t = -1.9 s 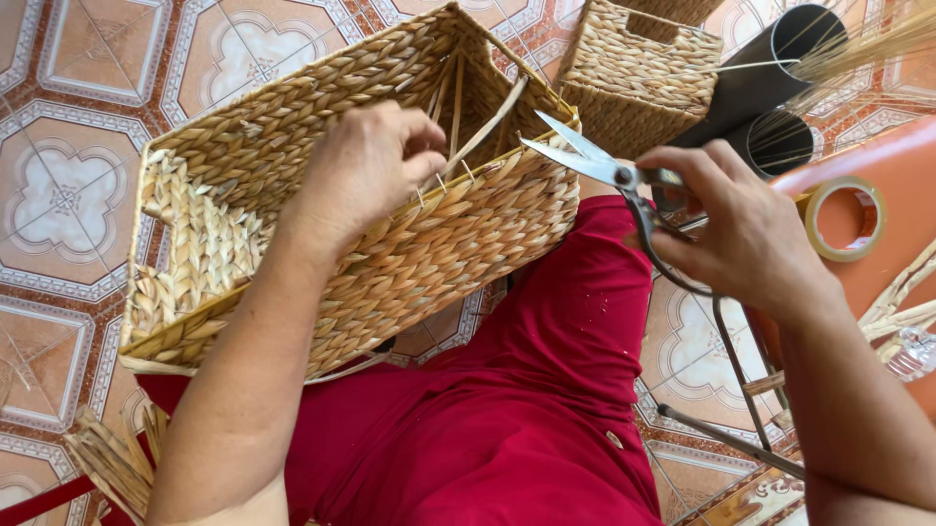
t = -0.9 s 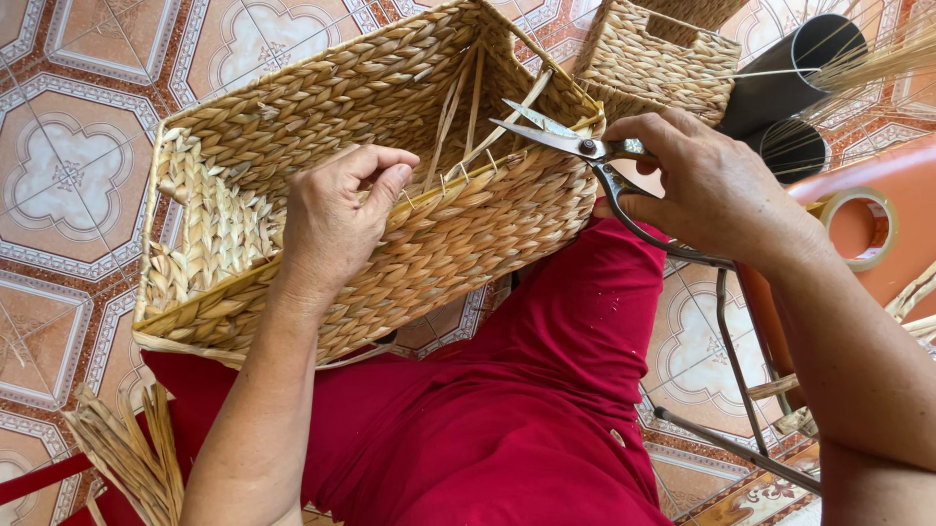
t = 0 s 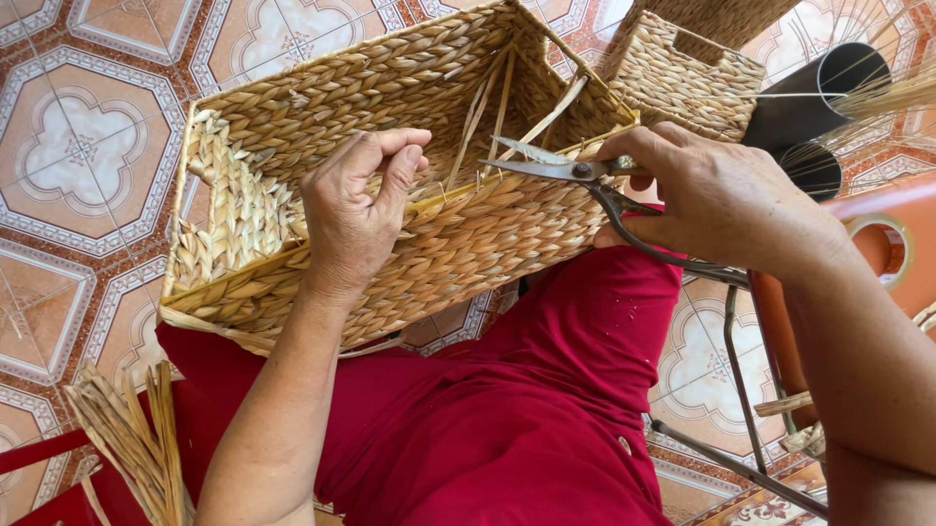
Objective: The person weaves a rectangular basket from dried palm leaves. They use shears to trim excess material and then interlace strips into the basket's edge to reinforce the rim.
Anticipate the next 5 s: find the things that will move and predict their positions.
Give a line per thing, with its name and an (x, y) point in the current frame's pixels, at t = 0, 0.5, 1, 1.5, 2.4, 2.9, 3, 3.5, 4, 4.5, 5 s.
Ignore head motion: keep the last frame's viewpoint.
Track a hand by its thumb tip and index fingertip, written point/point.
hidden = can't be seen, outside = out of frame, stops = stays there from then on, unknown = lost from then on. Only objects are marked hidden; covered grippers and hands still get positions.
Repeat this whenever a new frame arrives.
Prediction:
metal shears with black handles: (591, 174) (587, 169) (615, 157) (539, 183) (510, 185) (901, 267) (918, 287) (900, 304) (892, 308) stops
left hand: (415, 148)/(421, 136) (426, 147)/(431, 137) (420, 151)/(421, 142) (436, 225)/(431, 220) (441, 232)/(436, 224) (452, 211)/(442, 179) (473, 202)/(463, 163) (521, 144)/(509, 149) (453, 127)/(453, 159) (459, 200)/(441, 207) (452, 196)/(439, 204)
right hand: (612, 224)/(605, 152) (608, 223)/(612, 151) (651, 212)/(651, 154) (584, 227)/(560, 162) (569, 215)/(535, 158) (885, 220)/(929, 230) (883, 274)/outside (857, 301)/(915, 293) (487, 294)/(494, 227) (464, 257)/(475, 195) (548, 226)/(550, 182)

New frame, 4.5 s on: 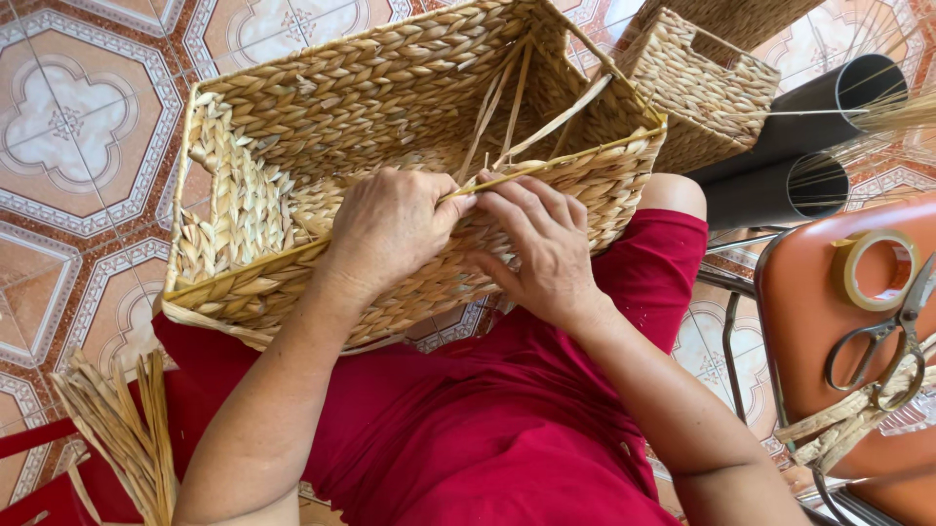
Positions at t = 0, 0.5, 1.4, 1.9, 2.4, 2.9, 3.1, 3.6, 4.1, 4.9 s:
large rectangular woven basket: (409, 175) (405, 173) (407, 175) (413, 174) (417, 177) (434, 164) (442, 157) (394, 172) (398, 164) (406, 157)
long flat dried leaf strip: (252, 336) (252, 336) (252, 336) (252, 336) (252, 336) (252, 336) (252, 336) (258, 353) (401, 115) (227, 166)
left hand: (470, 198)/(449, 205) (463, 194)/(448, 201) (473, 194)/(468, 187) (488, 148)/(503, 136) (548, 156)/(522, 184) (186, 227)/(198, 217) (248, 277)/(245, 256) (273, 271)/(262, 240) (302, 267)/(289, 253) (316, 273)/(273, 254)
right hand: (471, 256)/(486, 194) (556, 227)/(563, 184) (594, 198)/(622, 150) (608, 126)/(611, 126) (620, 139)/(616, 141) (545, 227)/(530, 216) (381, 328)/(369, 293) (420, 316)/(409, 308) (473, 14)/outside (273, 159)/(284, 162)

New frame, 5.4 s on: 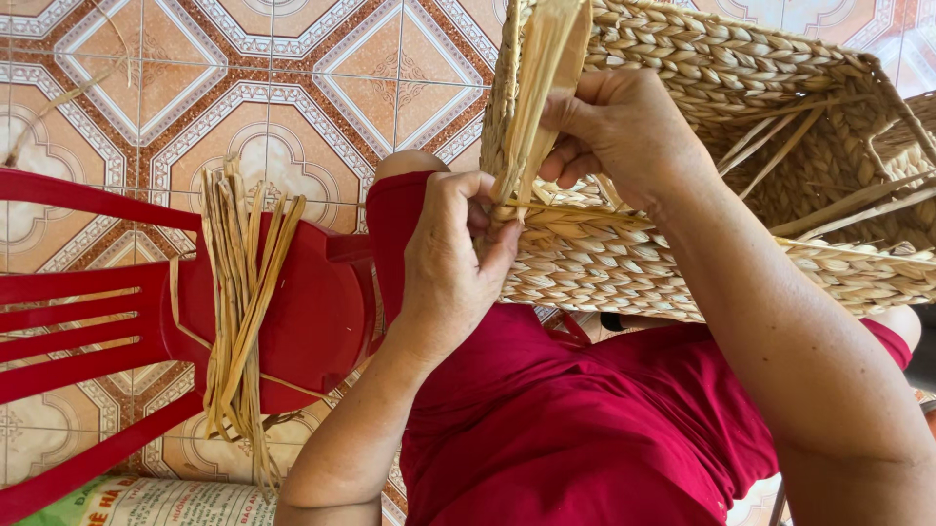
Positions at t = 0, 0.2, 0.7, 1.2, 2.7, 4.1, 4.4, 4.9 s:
large rectangular woven basket: (702, 164) (706, 163) (707, 163) (713, 165) (721, 165) (717, 165) stops
long flat dried leaf strip: (553, 37) (535, 17) (628, 16) (515, 369) hidden (623, 38) (623, 40) (607, 48)
left hand: (519, 221)/(494, 186) (498, 211)/(491, 177) (510, 205)/(499, 195) (506, 202)/(488, 196) (561, 219)/(526, 187) (528, 192)/(504, 189) (523, 212)/(504, 183) (506, 215)/(493, 187)
right hand: (543, 97)/(534, 118) (538, 118)/(529, 132) (525, 247)/(528, 222) (540, 389)/(504, 386) unknown

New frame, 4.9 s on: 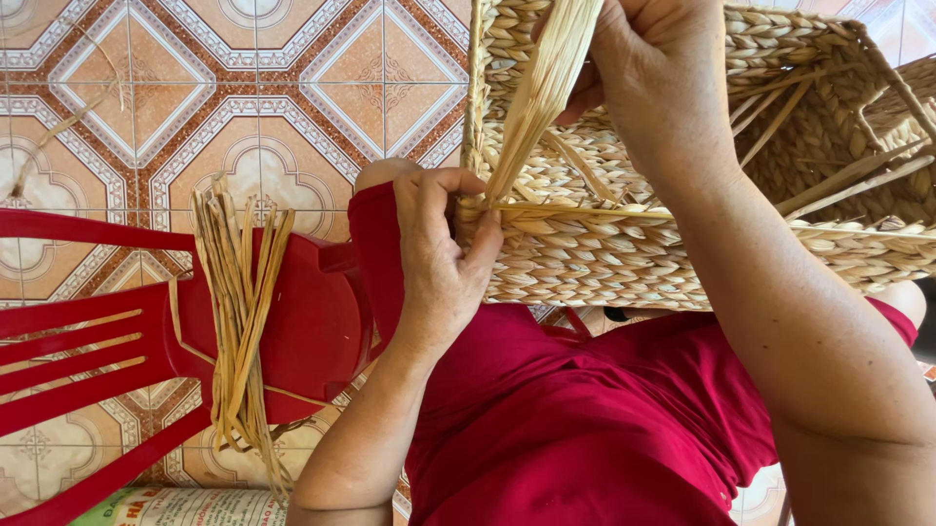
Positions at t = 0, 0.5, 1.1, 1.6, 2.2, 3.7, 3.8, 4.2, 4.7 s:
large rectangular woven basket: (693, 149) (696, 151) (697, 151) (702, 150) (703, 153) stops
long flat dried leaf strip: (563, 44) (505, 46) (531, 51) (503, 366) (613, 364) hidden (564, 14) (604, 31) (558, 34)
left hand: (491, 213)/(475, 187) (500, 212)/(470, 178) (497, 191)/(485, 187) (496, 191)/(482, 193) (499, 200)/(507, 191) (498, 182)/(490, 176) (500, 182)/(490, 174) (520, 210)/(493, 181) (523, 210)/(493, 177)
right hand: outside/(559, 26) (513, 45)/(504, 85) (506, 249)/(503, 240) (536, 314)/(499, 299) (634, 397)/(616, 383) unknown

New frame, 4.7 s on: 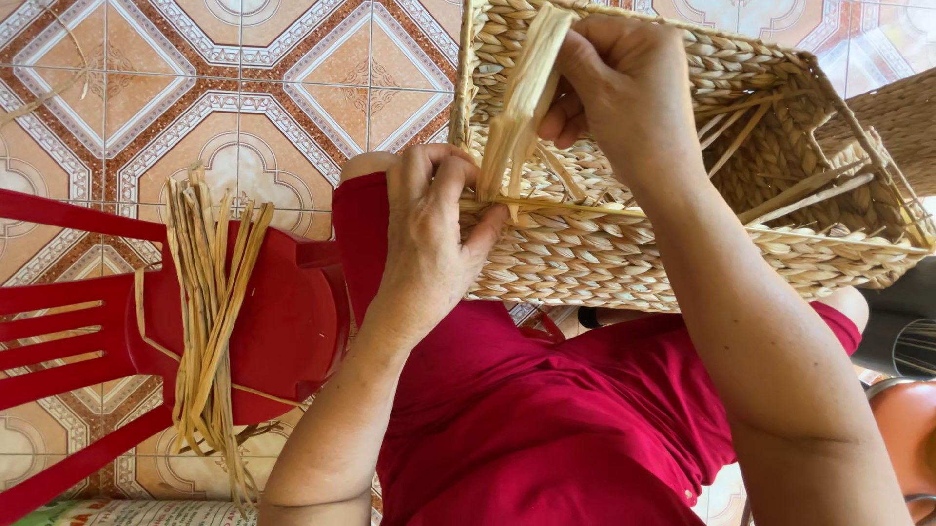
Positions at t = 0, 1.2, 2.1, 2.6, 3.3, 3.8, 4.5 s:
long flat dried leaf strip: (541, 44) (567, 382) (592, 367) (592, 9) (608, 10) (581, 19) (522, 139)
left hand: (503, 211)/(476, 177) (497, 169)/(480, 173) (487, 193)/(514, 187) (518, 182)/(500, 183) (507, 206)/(495, 181) (508, 208)/(490, 176) (516, 193)/(502, 188)
right hand: (562, 32)/(539, 70) (674, 479)/(635, 484) (554, 341)/(556, 317) outside outside/(579, 15) (580, 2)/(553, 43) (566, 167)/(574, 125)

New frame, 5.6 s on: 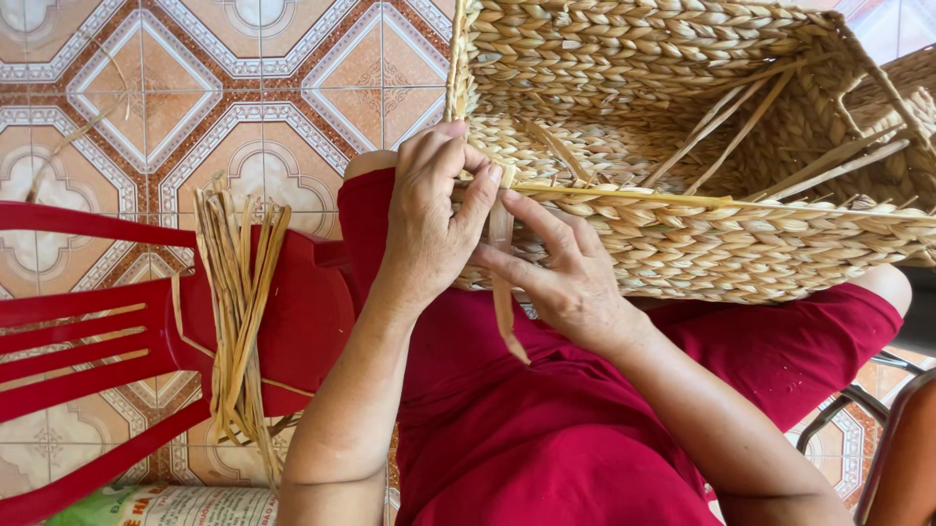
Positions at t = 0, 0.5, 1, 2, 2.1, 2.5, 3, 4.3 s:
long flat dried leaf strip: (502, 270) (663, 334) (627, 65) (565, 41) (559, 40) (507, 115) (513, 135) (648, 314)
left hand: (495, 170)/(482, 172) (501, 191)/(512, 182) (518, 195)/(505, 190) (513, 207)/(489, 184) (514, 207)/(488, 185) (510, 218)/(488, 172) (495, 174)/(484, 167) (495, 185)/(528, 192)
right hand: (524, 265)/(483, 253) (605, 299)/(591, 298) (580, 129)/(566, 133) (574, 32)/(559, 67) (571, 39)/(560, 81) (528, 133)/(528, 135) (540, 247)/(542, 236) (574, 280)/(569, 261)

